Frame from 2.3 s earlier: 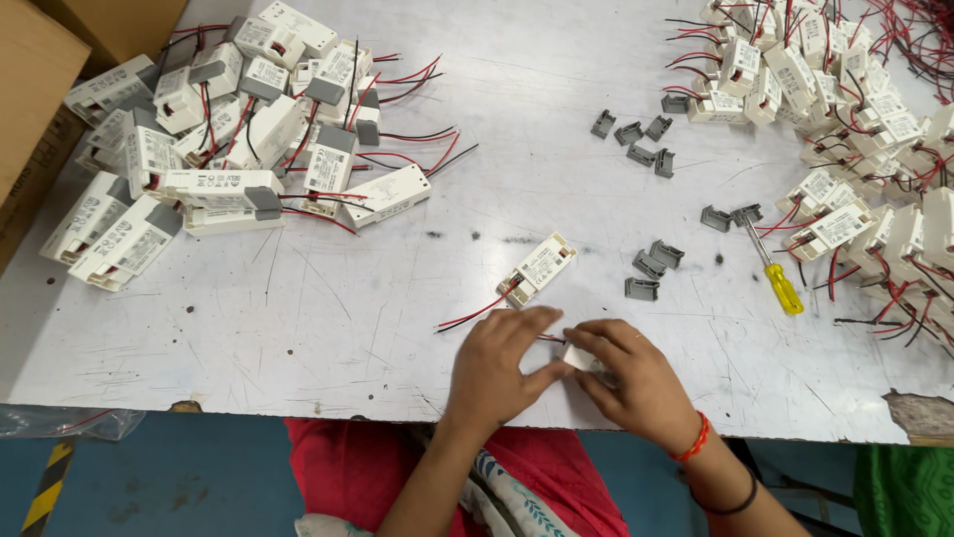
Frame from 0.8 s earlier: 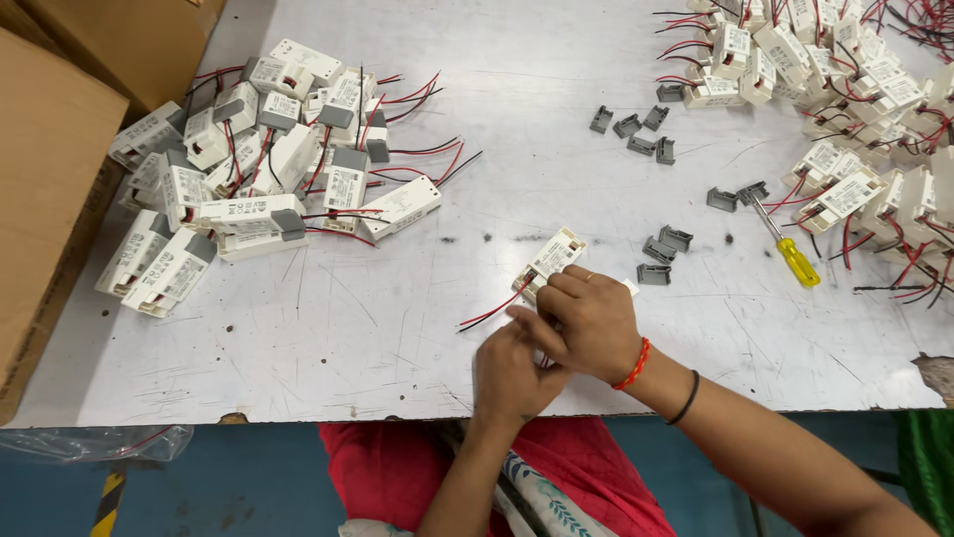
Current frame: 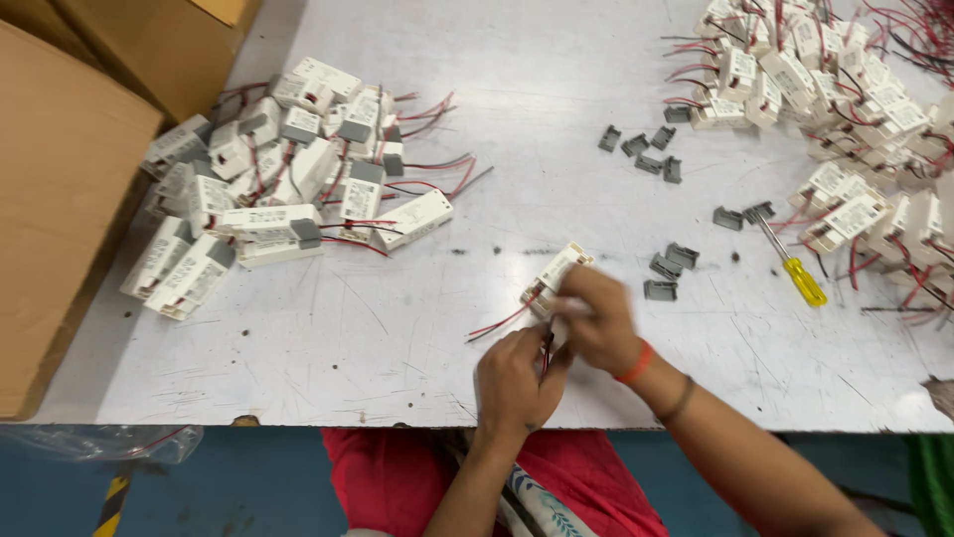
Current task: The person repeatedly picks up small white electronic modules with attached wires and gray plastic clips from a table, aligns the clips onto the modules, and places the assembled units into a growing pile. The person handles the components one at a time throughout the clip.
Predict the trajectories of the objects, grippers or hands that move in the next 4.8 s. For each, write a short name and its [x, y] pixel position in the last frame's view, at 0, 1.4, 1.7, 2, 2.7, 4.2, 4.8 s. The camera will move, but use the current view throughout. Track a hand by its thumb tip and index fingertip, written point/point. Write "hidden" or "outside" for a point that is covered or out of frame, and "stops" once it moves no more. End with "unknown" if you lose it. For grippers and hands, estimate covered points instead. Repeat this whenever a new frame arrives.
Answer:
white module with wires: [555, 277] [590, 288] [618, 330] [614, 331] [615, 337] [612, 321] [604, 320]
gray plastic clip: [660, 291] [669, 316] [671, 306] [589, 328] [614, 333] [572, 332] [588, 332]
left hand: [566, 350]/[550, 342] [552, 319]/[550, 314] [565, 331]/[564, 327] [569, 333]/[565, 328] [571, 337]/[560, 338] [563, 343]/[560, 340] [562, 345]/[554, 343]
right hand: [552, 296]/[561, 300] [658, 336]/[670, 324] [667, 329]/[669, 291] [600, 349]/[599, 321] [624, 361]/[603, 321] [595, 290]/[548, 216] [740, 295]/[654, 201]

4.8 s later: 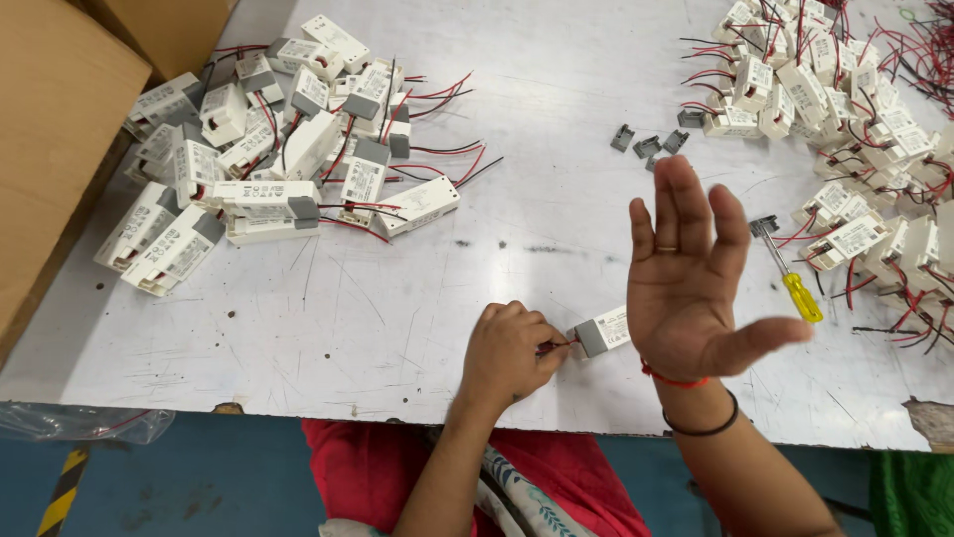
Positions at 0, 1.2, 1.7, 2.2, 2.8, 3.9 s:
white module with wires: [611, 330] [599, 329] [590, 325] [586, 339] [568, 329] [381, 156]
gray plastic clip: [590, 339] [564, 335] [561, 333] [590, 331] hidden hidden
left hand: [563, 351]/[554, 347] [573, 354]/[567, 326] [575, 348]/[564, 320] [561, 344]/[566, 303] [568, 344]/[557, 320] [379, 199]/[353, 196]
right hand: [765, 321]/[682, 215] [589, 353]/[580, 315] [585, 343]/[576, 313] [589, 331]/[576, 317] [574, 291]/[576, 302] [605, 228]/[596, 230]

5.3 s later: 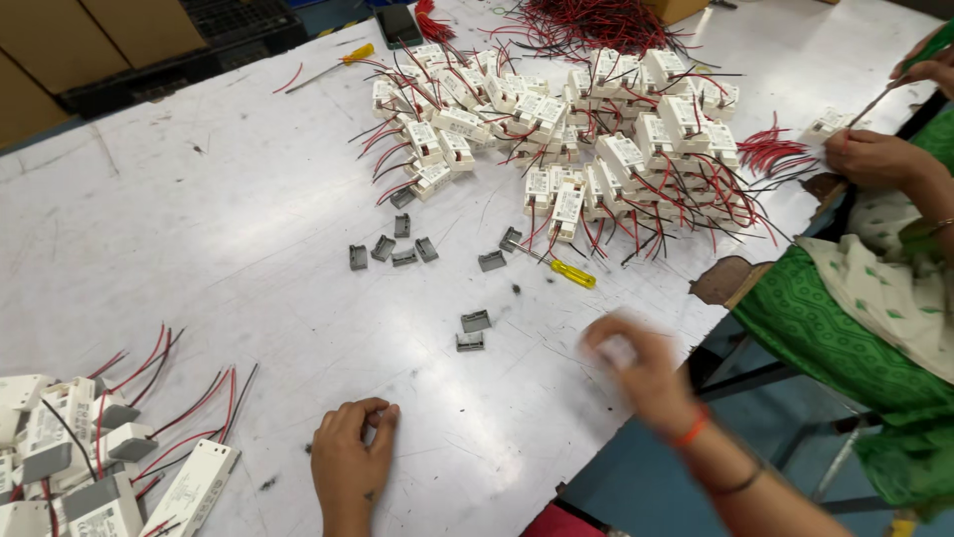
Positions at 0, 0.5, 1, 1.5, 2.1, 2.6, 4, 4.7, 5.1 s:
bunch of white wired modules: [693, 131] [693, 131] [687, 141] [678, 136] [657, 137] [413, 161] [380, 347] stops
gray plastic clip: [470, 342] [470, 342] [470, 342] [470, 342] [470, 342] [470, 342] [525, 329] [472, 459] [462, 452]
left hand: [394, 409]/[384, 413] [395, 410]/[385, 415] [391, 413]/[381, 419] [392, 410]/[383, 415] [394, 410]/[387, 414] [365, 399]/[353, 400] [449, 502]/[427, 455] stops
right hand: [590, 356]/[592, 346] [646, 94]/[684, 90] [642, 194]/[697, 152] [677, 173]/[684, 153] [678, 104]/[685, 95] [448, 131]/[460, 128] [527, 338]/[531, 322] [495, 452]/[475, 433] [500, 458]/[485, 448]

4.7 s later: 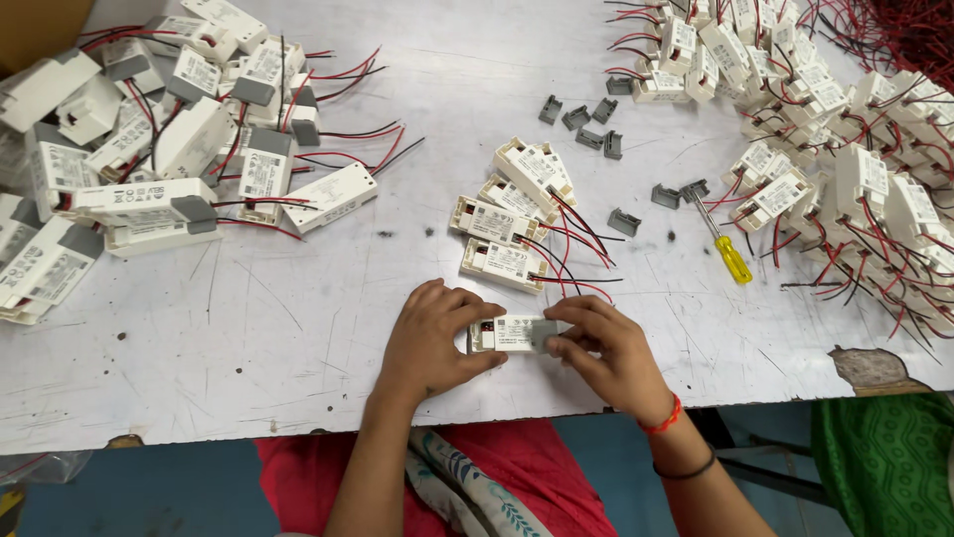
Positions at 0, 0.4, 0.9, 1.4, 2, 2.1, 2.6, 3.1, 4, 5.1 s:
white module with wires: [513, 334] [509, 331] [511, 328] [510, 326] [519, 346] [518, 344] [523, 346] [511, 345] [516, 355] [508, 366]
gray plastic clip: [546, 334] [539, 324] [551, 322] [549, 323] [547, 331] [546, 327] [544, 323] [542, 332] [539, 359] [536, 346]
left hand: [501, 359]/[498, 313] [499, 357]/[496, 311] [500, 356]/[495, 309] [507, 354]/[498, 303] [544, 367]/[535, 316] [546, 363]/[535, 313] [543, 357]/[526, 319] [531, 362]/[521, 317] [533, 374]/[521, 337] [537, 375]/[518, 343]
right hand: [559, 345]/[553, 319] [558, 354]/[552, 337] [562, 347]/[555, 323] [557, 362]/[550, 332] [542, 364]/[544, 319] [541, 362]/[542, 317] [544, 358]/[541, 321] [545, 372]/[543, 335] [546, 373]/[538, 335] [536, 378]/[529, 339]

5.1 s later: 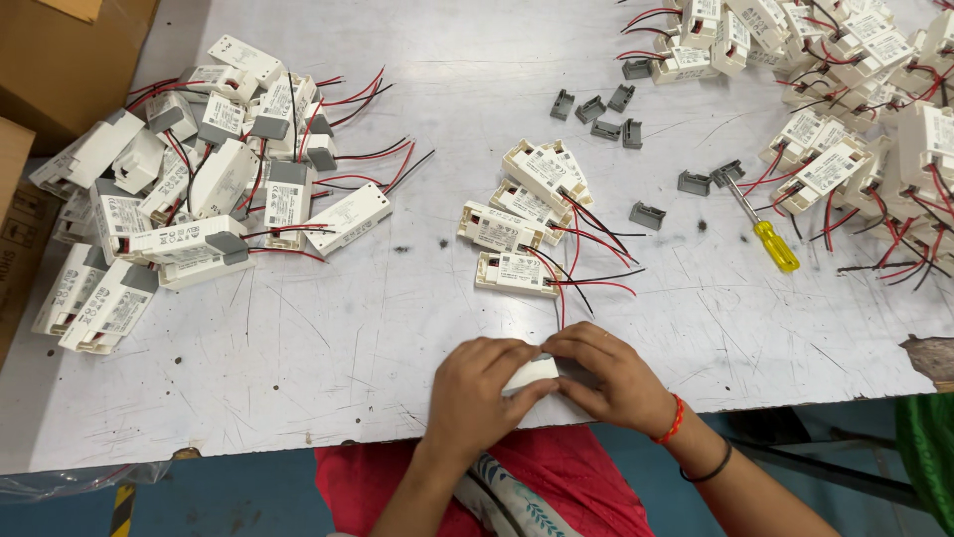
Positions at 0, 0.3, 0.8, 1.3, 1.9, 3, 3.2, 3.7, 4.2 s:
white module with wires: [526, 374] [525, 375] [521, 379] [404, 302] [291, 307] [263, 185] [259, 186] [243, 200] [243, 200]
white module with wires: [516, 274] [516, 274] [516, 274] [516, 274] [534, 274] [539, 310] stops
gray plastic clip: [647, 216] [647, 216] [647, 216] [647, 216] [653, 210] [650, 213] [655, 211] [680, 195] [722, 205]
heap of white modules with gray clips: [209, 182] [209, 182] [209, 182] [209, 182] [209, 182] [211, 146] [215, 140] [194, 155] [194, 155]
left hand: [555, 384]/[533, 352] [545, 381]/[529, 353] [544, 383]/[524, 356] [420, 303]/[398, 280] [551, 297]/[539, 260] [331, 148]/[230, 135] [328, 157]/[246, 133] [417, 262]/[398, 242] [426, 295]/[410, 279]
right hand: [558, 385]/[547, 346] [547, 388]/[541, 353] [539, 387]/[548, 357] [563, 311]/[578, 275] [640, 216]/[651, 194] [639, 223]/[642, 198] [648, 215]/[642, 199] [665, 192]/[663, 179] [704, 202]/[733, 207]

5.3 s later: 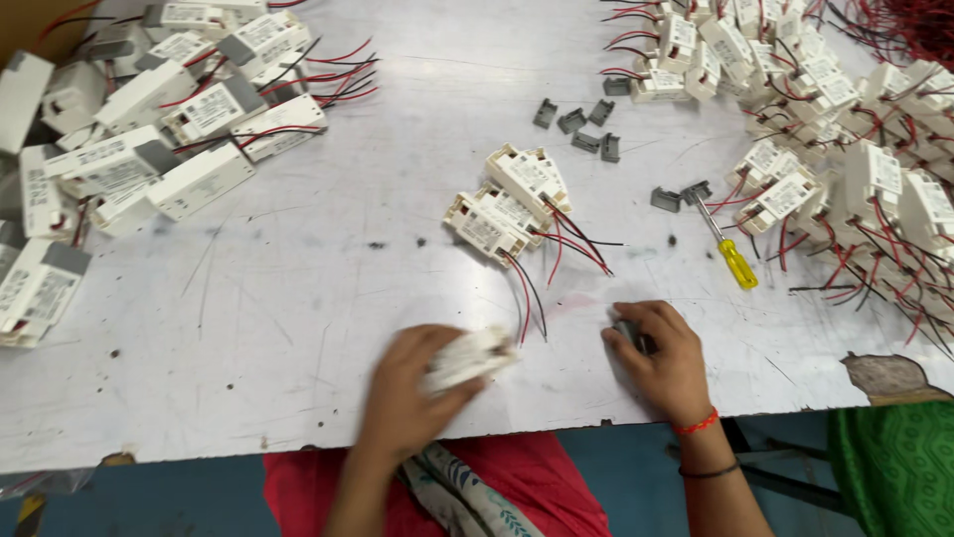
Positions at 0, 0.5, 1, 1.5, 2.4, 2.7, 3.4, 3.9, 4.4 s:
white module with wires: [470, 359] [509, 361] [513, 360] [521, 362] [520, 362] [521, 366] [529, 367] [535, 377] [533, 381]
gray plastic clip: [629, 333] [649, 342] [671, 352] [551, 363] [542, 350] [542, 347] [543, 347] [555, 390] [551, 391]
left hand: [478, 382]/[459, 338] [517, 385]/[508, 338] [521, 386]/[512, 338] [520, 391]/[516, 343] [529, 379]/[515, 338] [540, 389]/[525, 332] [548, 375]/[527, 336] [544, 404]/[532, 362] [548, 400]/[532, 363]
right hand: [611, 336]/[620, 308] [637, 350]/[656, 325] [658, 373]/[664, 343] [562, 389]/[551, 357] [549, 391]/[553, 344] [550, 378]/[548, 334] [553, 375]/[549, 342] [552, 398]/[546, 351] [568, 400]/[548, 360]

